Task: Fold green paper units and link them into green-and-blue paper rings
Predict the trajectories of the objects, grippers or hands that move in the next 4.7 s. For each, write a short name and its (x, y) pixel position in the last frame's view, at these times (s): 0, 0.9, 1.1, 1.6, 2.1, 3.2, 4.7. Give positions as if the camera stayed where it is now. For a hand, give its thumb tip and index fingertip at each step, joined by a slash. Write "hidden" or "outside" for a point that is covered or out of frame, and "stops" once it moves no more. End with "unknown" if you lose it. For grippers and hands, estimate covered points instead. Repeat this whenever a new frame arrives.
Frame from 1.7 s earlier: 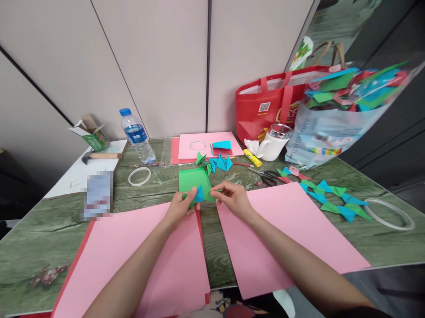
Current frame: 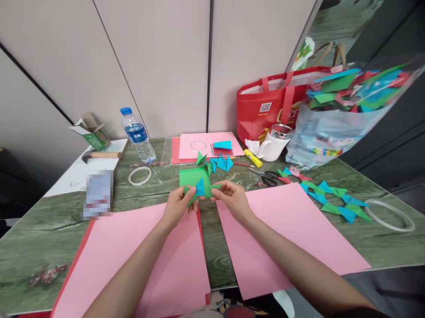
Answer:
green folded paper unit: (212, 190) (210, 192) (210, 191) (214, 189) (221, 191) (217, 189) (209, 193)
left hand: (197, 187)/(199, 198) (199, 190)/(201, 200) (191, 185)/(206, 199) (190, 185)/(205, 192) (197, 188)/(200, 206) (201, 190)/(198, 198) (199, 190)/(199, 194)

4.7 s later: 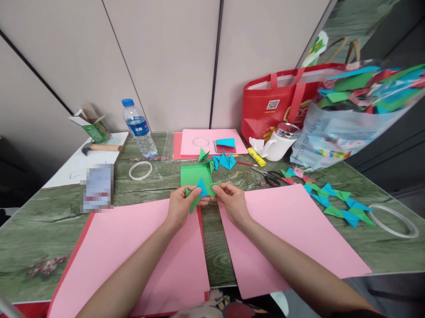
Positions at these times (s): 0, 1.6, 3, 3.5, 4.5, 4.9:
green-and-blue paper chain: (199, 193) (195, 208) (193, 205) (194, 204) (196, 198) (196, 199)
green folded paper unit: (211, 191) (192, 193) (197, 189) (203, 186) (200, 190) (201, 191)
blue folded paper unit: (216, 161) (215, 161) (216, 183) (223, 180) (223, 185) (225, 185)
right hand: (215, 187)/(217, 189) (216, 166)/(211, 154) (213, 189)/(216, 180) (218, 182)/(218, 179) (215, 192)/(219, 185) (216, 192)/(219, 184)

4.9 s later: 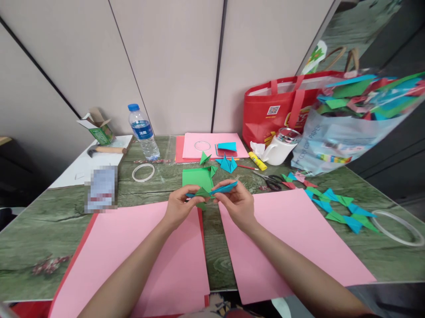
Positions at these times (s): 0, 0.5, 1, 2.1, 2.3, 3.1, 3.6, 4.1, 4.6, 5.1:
green-and-blue paper chain: (198, 201) (198, 204) (198, 205) (198, 209) (197, 210) (197, 211) stops
blue folded paper unit: (226, 187) (225, 186) (224, 187) (215, 188) (215, 189) (215, 190) (215, 189) (215, 191) (215, 189) (212, 190)
left hand: (204, 198)/(202, 193) (204, 197)/(203, 192) (204, 196)/(203, 194) (206, 194)/(203, 198) (207, 196)/(203, 200) (209, 198)/(206, 204) (208, 199)/(208, 207) (209, 199)/(209, 206) (209, 199)/(210, 205) (205, 196)/(208, 198)
right hand: (217, 194)/(221, 187) (217, 193)/(222, 184) (216, 195)/(222, 184) (215, 191)/(220, 197) (215, 192)/(221, 198) (214, 192)/(219, 198) (214, 192)/(221, 199) (212, 193)/(221, 201) (214, 191)/(219, 197) (212, 190)/(213, 196)

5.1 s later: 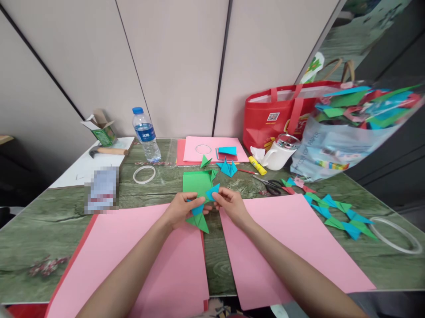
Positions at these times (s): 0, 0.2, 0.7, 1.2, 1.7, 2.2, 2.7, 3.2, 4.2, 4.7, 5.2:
green folded paper unit: (201, 199) (202, 205) (195, 205) (194, 204) (193, 203) (192, 202) (193, 200) (193, 197) (194, 199) (194, 195) (195, 199)
blue folded paper unit: (212, 193) (210, 194) (203, 196) (201, 194) (200, 194) (199, 191) (200, 190) (202, 192) (203, 192) stops
green folded paper unit: (213, 173) (213, 173) (213, 173) (206, 173) (209, 178) (214, 192) (224, 191) (226, 194) (225, 195) (221, 192) (221, 192)
left hand: (206, 198)/(209, 200) (206, 199)/(207, 204) (203, 194)/(202, 197) (201, 193)/(202, 193) (200, 192)/(200, 196) (200, 192)/(198, 195) (199, 192)/(202, 190) (200, 196)/(204, 196) (203, 196)/(205, 194) (205, 196)/(202, 189) (208, 198)/(207, 193)
right hand: (213, 193)/(214, 198) (209, 198)/(214, 195) (213, 179)/(212, 170) (213, 168)/(219, 167) (213, 176)/(213, 174) (220, 191)/(219, 186) (221, 195)/(227, 189) (219, 198)/(226, 193) (216, 199)/(222, 193) (216, 196)/(217, 185) (218, 196)/(226, 200)

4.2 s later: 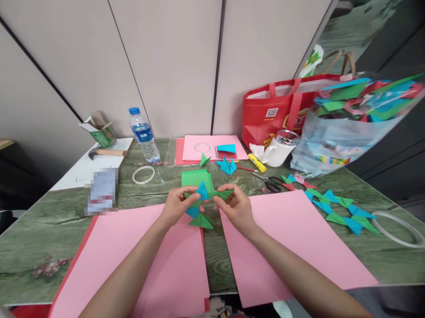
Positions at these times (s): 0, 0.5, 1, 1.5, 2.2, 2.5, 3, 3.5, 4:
green-and-blue paper chain: (198, 216) (199, 219) (202, 220) (203, 222) (204, 223) (202, 225) (205, 228) (206, 237) (206, 222)
green folded paper unit: (193, 199) (193, 195) (194, 199) (194, 202) (195, 203) (194, 204) (196, 205) (202, 213) (198, 206)
blue folded paper unit: (202, 192) (203, 192) (204, 193) (204, 194) (205, 196) (206, 197) (208, 197) (213, 212) (204, 193)
green folded paper unit: (222, 194) (219, 191) (218, 192) (218, 192) (219, 194) (220, 196) (221, 195) (222, 213) (216, 189)
left hand: (202, 196)/(204, 193) (204, 196)/(201, 188) (207, 198)/(206, 193) (208, 199)/(210, 202) (208, 201)/(212, 206) (209, 202)/(213, 209) (213, 203)/(217, 209) (218, 210)/(220, 220) (205, 195)/(211, 199)
right hand: (215, 199)/(220, 192) (215, 195)/(216, 184) (216, 196)/(226, 199) (214, 196)/(223, 199) (214, 200)/(225, 203) (214, 201)/(223, 203) (213, 200)/(217, 198) (213, 201)/(216, 204) (217, 195)/(220, 186)

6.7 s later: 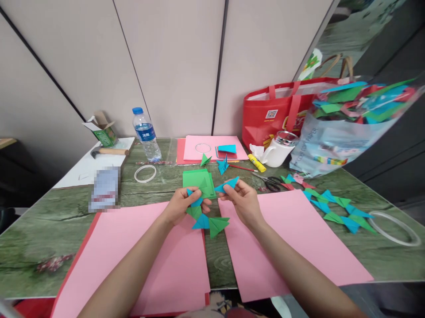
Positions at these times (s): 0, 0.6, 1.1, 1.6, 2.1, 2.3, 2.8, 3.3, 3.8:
blue folded paper unit: (227, 185) (225, 188) (225, 190) (223, 190) (220, 191) stops
left hand: (204, 193)/(201, 199) (202, 193)/(203, 199) (203, 193)/(205, 200) (206, 194)/(208, 202) (209, 196)/(204, 202) (208, 195)/(203, 201) (209, 196)/(204, 203) stops
right hand: (226, 187)/(226, 187) (221, 192)/(224, 189) (221, 193)/(224, 186) (221, 192)/(222, 181) (217, 196)/(225, 193) (222, 191)/(225, 196) (220, 191)/(224, 198) stops

